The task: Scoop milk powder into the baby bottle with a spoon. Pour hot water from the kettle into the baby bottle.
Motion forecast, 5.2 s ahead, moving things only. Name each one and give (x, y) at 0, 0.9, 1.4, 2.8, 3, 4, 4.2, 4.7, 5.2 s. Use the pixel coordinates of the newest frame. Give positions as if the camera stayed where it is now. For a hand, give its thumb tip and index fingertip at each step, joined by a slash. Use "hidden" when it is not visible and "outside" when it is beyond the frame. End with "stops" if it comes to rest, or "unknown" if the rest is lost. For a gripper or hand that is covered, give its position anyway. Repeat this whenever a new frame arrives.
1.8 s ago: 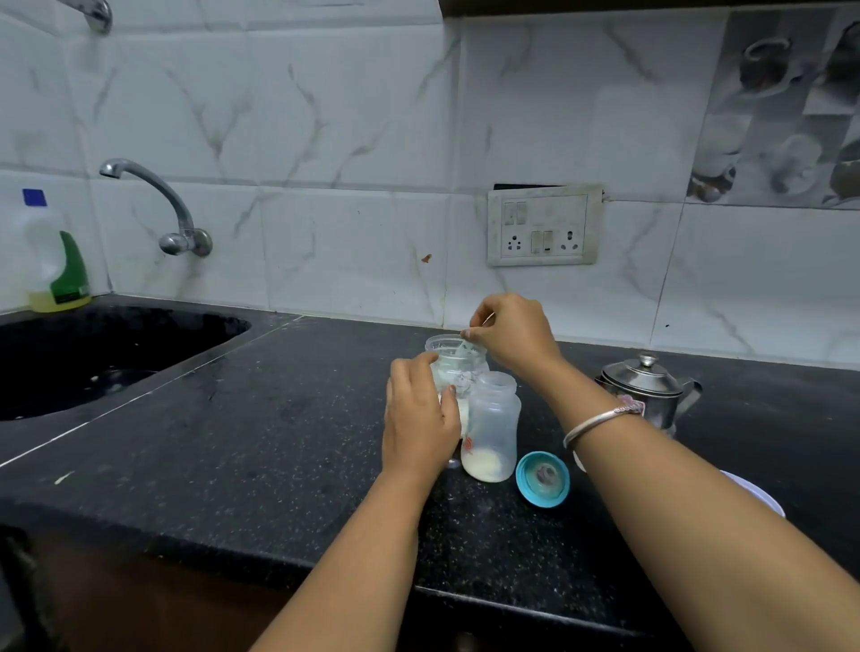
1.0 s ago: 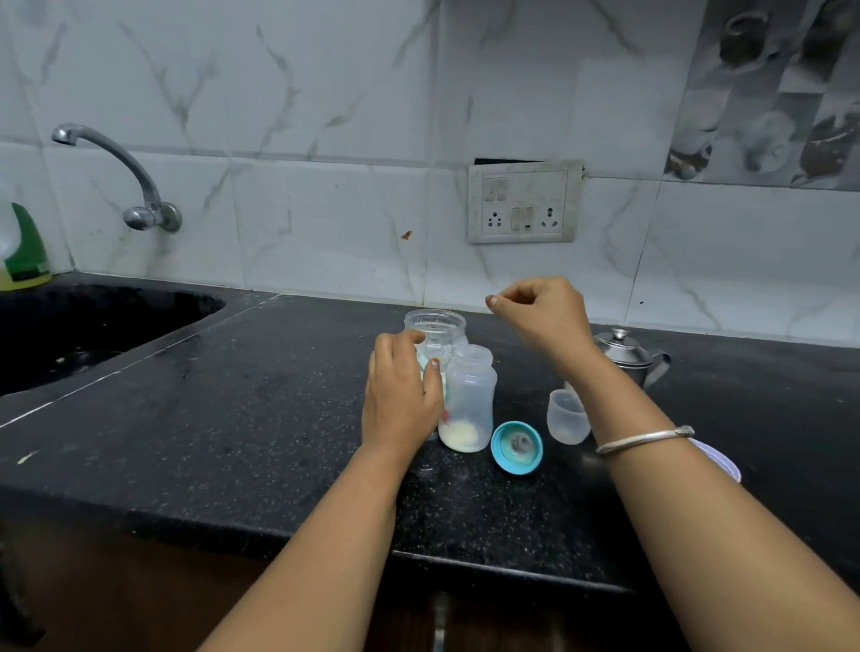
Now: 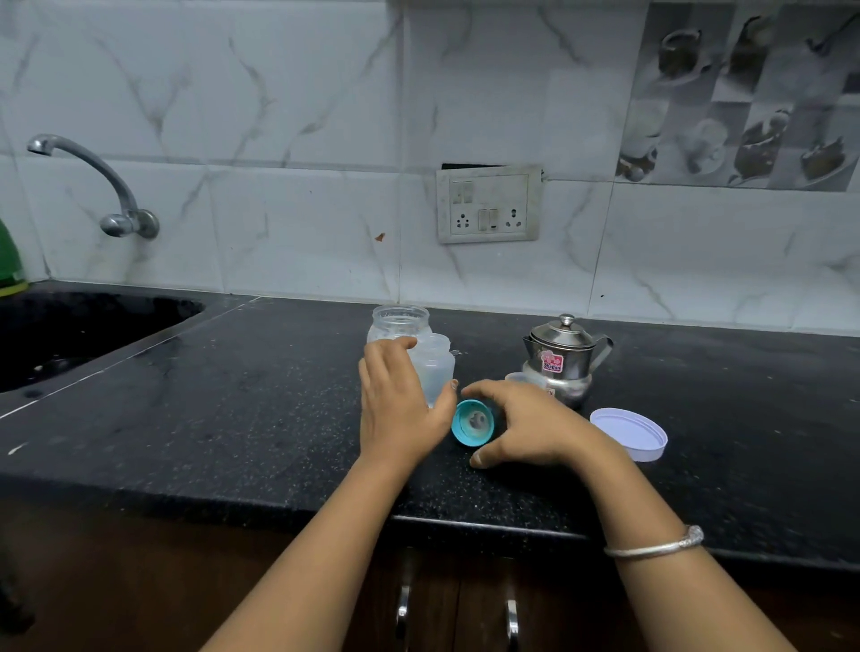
translucent bottle cap: (519, 380) (514, 383) (462, 367) stops
small steel kettle: (562, 362) (562, 362) (561, 362) (533, 331) (508, 325) (495, 317) stops
left hand: (449, 382)/(408, 349) (456, 392)/(408, 335) (457, 391)/(414, 336) (459, 390)/(423, 331) (458, 389)/(425, 330) (461, 387)/(428, 327) (461, 388)/(428, 328) (460, 389)/(428, 331) (460, 396)/(427, 330)
right hand: (469, 459)/(456, 393) (479, 404)/(482, 358) (602, 348)/(593, 318) (569, 315)/(560, 297) (547, 293)/(533, 284) (529, 263)/(504, 255) (531, 266)/(503, 254) stops

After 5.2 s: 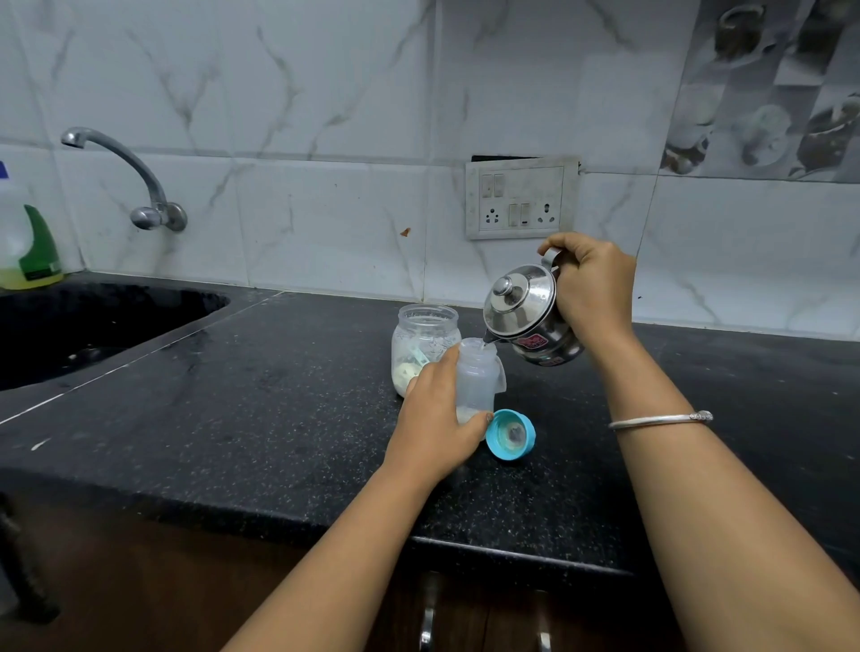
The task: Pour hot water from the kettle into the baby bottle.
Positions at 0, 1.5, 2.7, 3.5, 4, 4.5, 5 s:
right hand: (568, 261)/(539, 246) (570, 255)/(537, 237) (565, 256)/(534, 235) (565, 252)/(534, 234) (560, 246)/(534, 230) stops

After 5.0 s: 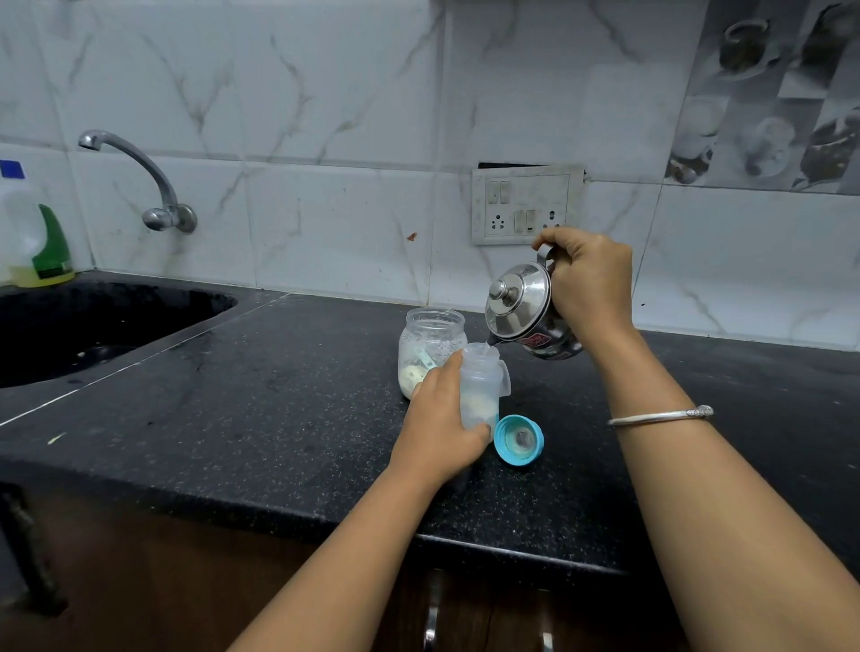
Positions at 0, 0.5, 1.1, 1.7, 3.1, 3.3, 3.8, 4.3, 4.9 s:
small steel kettle: (531, 311) (530, 310) (537, 328) (541, 323) (526, 314) (526, 314) (542, 332) (574, 368) (577, 375)
right hand: (562, 255)/(535, 239) (561, 255)/(534, 239) (579, 278)/(552, 261) (588, 273)/(560, 255) (561, 257)/(530, 240) (564, 258)/(530, 241) (588, 280)/(560, 264) (627, 336)/(608, 324) (632, 366)/(620, 345)

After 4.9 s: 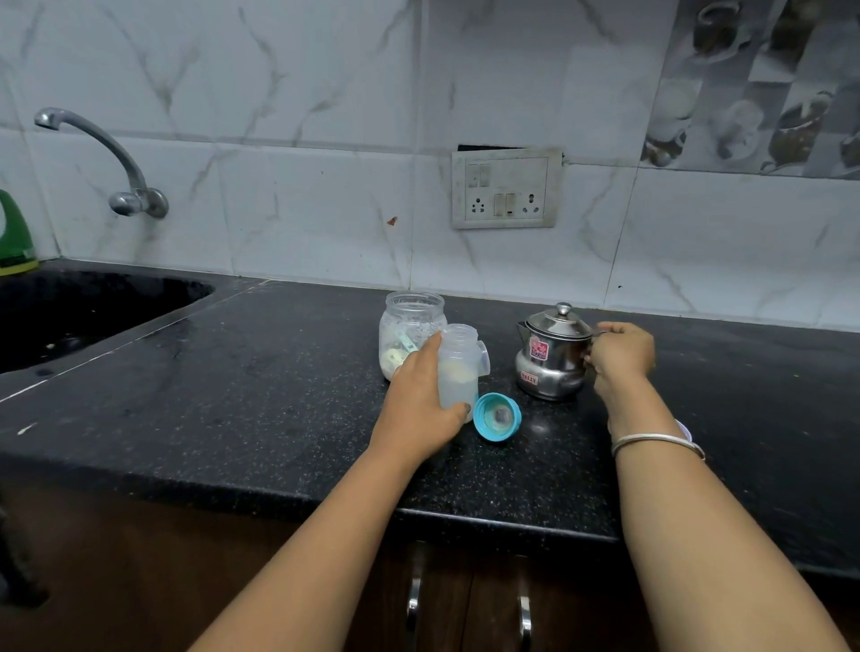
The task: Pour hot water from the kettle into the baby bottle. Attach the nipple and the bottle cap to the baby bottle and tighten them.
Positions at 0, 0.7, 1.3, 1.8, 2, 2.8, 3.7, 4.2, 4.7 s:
bottle nipple with blue ring: (497, 417) (507, 425) (475, 315) (466, 322) (460, 324) stops
right hand: (607, 345)/(596, 325) (491, 430)/(484, 415) (480, 300)/(470, 280) (453, 338)/(471, 282) (444, 341)/(453, 303) (440, 344)/(455, 303) (433, 346)/(458, 311) (444, 343)/(463, 304) (441, 341)/(465, 307)

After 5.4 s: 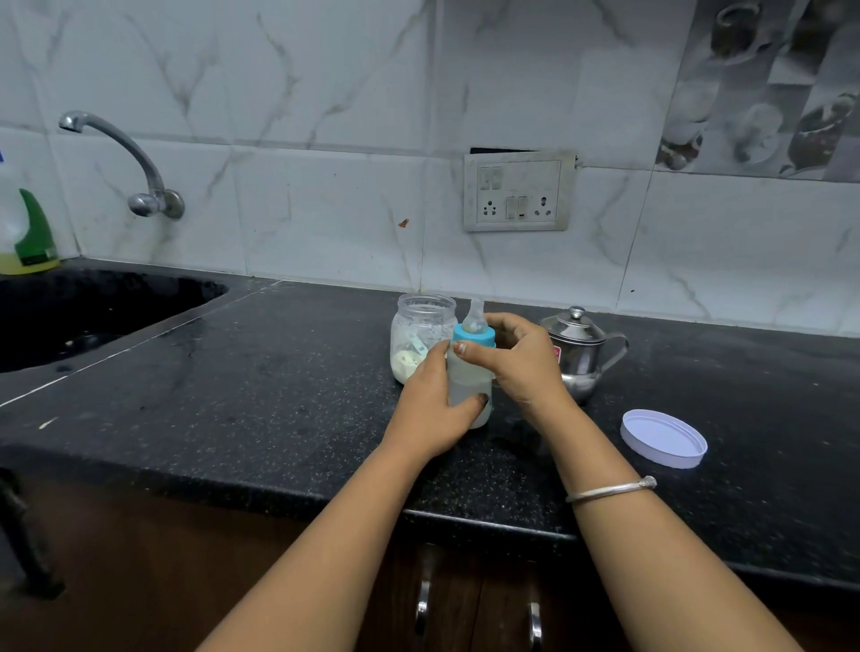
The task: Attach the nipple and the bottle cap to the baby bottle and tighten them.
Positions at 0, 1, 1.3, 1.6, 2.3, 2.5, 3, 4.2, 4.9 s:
translucent bottle cap: (494, 365) (494, 365) (494, 365) (494, 365) (494, 365) (494, 365) hidden (467, 323) (469, 318)
right hand: (454, 349)/(469, 322) (448, 341)/(465, 325) (452, 349)/(460, 329) (443, 346)/(459, 326) (443, 338)/(462, 324) (497, 308)/(490, 308) (469, 374)/(475, 349) (447, 332)/(467, 303) (448, 351)/(469, 281)

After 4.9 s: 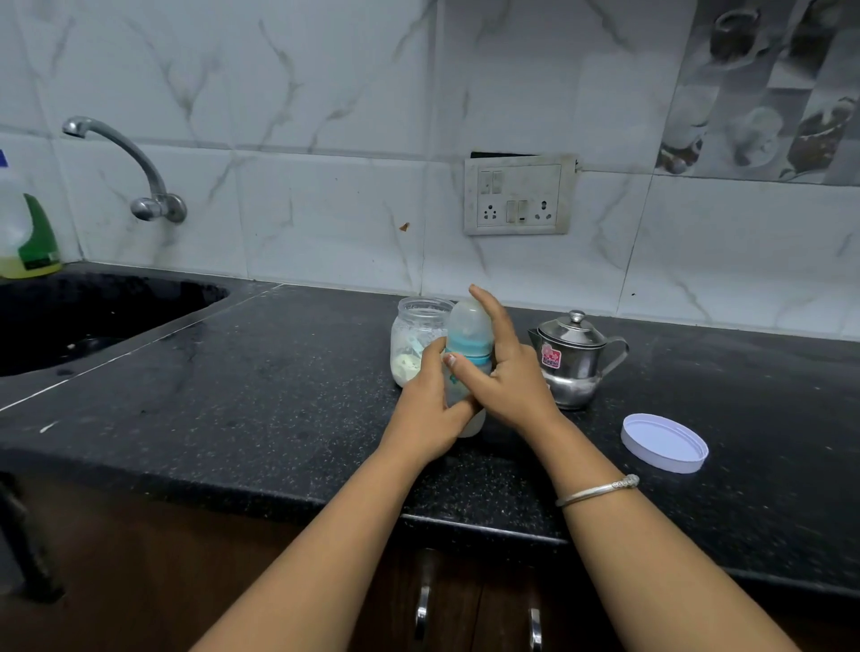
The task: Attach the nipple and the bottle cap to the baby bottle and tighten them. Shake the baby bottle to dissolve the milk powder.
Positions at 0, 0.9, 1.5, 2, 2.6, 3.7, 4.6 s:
clear plastic baby bottle: (462, 390) (470, 370) (469, 368) (477, 342) (479, 348) (472, 336) (477, 326)
bottle nipple with blue ring: (470, 345) (486, 332) (497, 325) (507, 317) (518, 309) (514, 300) (530, 308)
translucent bottle cap: (469, 323) (496, 309) (511, 308) (519, 328) (538, 292) (538, 283) (552, 305)
left hand: (480, 391)/(462, 337) (476, 403)/(464, 319) (494, 397)/(448, 317) (480, 377)/(451, 330) (476, 386)/(445, 358) (462, 369)/(449, 359) (482, 375)/(449, 327)
right hand: (448, 356)/(469, 286) (448, 358)/(495, 283) (460, 341)/(515, 286) (501, 305)/(491, 317) (472, 327)/(540, 274) (481, 324)/(551, 264) (498, 309)/(549, 286)

